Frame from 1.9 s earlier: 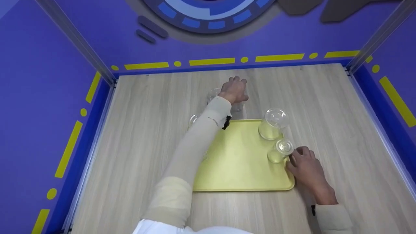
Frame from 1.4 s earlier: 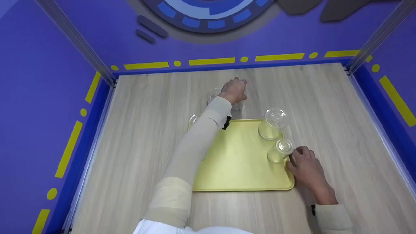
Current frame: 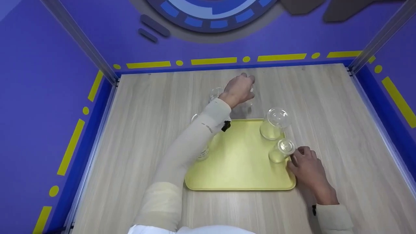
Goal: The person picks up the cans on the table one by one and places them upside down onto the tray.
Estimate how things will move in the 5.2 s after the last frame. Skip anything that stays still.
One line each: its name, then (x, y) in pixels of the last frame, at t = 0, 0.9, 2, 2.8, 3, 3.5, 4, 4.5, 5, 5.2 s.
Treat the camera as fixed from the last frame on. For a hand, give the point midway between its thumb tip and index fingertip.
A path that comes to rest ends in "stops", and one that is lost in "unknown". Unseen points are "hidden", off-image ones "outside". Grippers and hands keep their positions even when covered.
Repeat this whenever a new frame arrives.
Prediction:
tall narrow clear plastic can: (246, 96) (253, 92) (244, 95) (242, 97) (241, 99) (238, 107) (235, 108) stops
left hand: (253, 92) (255, 88) (239, 91) (230, 94) (229, 96) (225, 103) (223, 105) stops
right hand: (292, 158) (292, 158) (292, 158) (292, 157) (292, 157) (292, 158) (300, 144) (302, 129) (287, 120) (280, 117)

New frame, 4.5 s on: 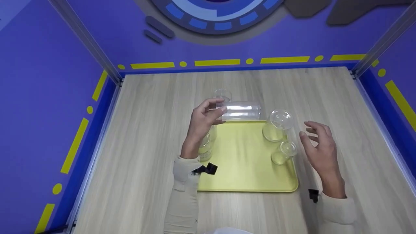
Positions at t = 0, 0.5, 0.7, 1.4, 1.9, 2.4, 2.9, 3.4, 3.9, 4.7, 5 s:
tall narrow clear plastic can: (239, 110) (239, 112) (239, 112) (242, 114) (241, 113) (241, 115) (244, 115) (248, 117) (254, 119) (256, 124) (257, 125)
left hand: (226, 107) (227, 108) (227, 108) (229, 110) (228, 109) (224, 107) (210, 107) (193, 110) (185, 121) (188, 133) (191, 137)
right hand: (305, 131) (290, 122) (283, 119) (260, 114) (257, 114) (258, 115) (261, 116) (263, 118) (265, 120) (265, 125) (264, 126)

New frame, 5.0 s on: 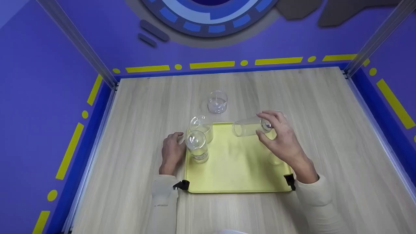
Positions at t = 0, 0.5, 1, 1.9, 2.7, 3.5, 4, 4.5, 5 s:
tall narrow clear plastic can: (252, 126) (254, 130) (255, 134) (247, 148) (241, 152) stops
right hand: (260, 126) (259, 129) (258, 134) (247, 146) (242, 149) (237, 152) (236, 151) (236, 149) (238, 140)

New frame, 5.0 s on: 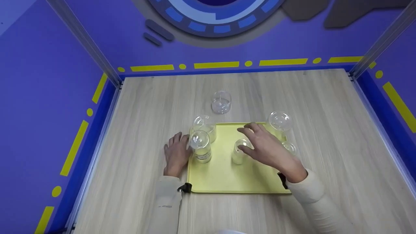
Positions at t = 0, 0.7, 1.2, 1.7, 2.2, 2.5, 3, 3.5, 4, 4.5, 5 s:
right hand: (241, 141) (242, 125) (239, 115) (233, 107) (227, 103) (225, 102) (222, 100) (218, 100) stops

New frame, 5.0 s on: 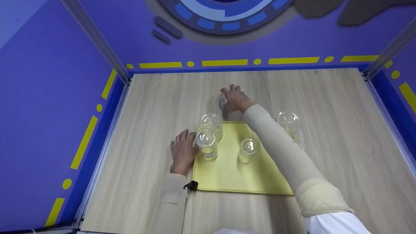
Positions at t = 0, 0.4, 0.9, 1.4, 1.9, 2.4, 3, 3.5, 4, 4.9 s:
short wide clear plastic can: (228, 100) (228, 99) (228, 97) (227, 95) (225, 94) (227, 95) (234, 94) (240, 96) (244, 98) (254, 103)
right hand: (227, 101) (225, 100) (227, 97) (224, 93) (226, 92) (230, 93) (239, 93) (247, 95) (252, 98) (264, 104)

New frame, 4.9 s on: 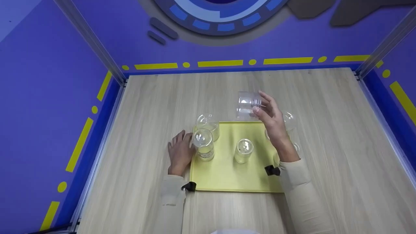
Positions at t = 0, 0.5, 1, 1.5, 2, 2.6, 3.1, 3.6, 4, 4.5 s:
short wide clear plastic can: (250, 103) (251, 105) (253, 106) (252, 106) (250, 106) (248, 108) (245, 109) stops
left hand: (196, 141) (197, 141) (194, 134) (189, 117) (201, 109) (226, 109) (238, 109) stops
right hand: (259, 103) (261, 105) (262, 106) (262, 106) (260, 106) (258, 107) (256, 108) (255, 110) (255, 110) (258, 113)

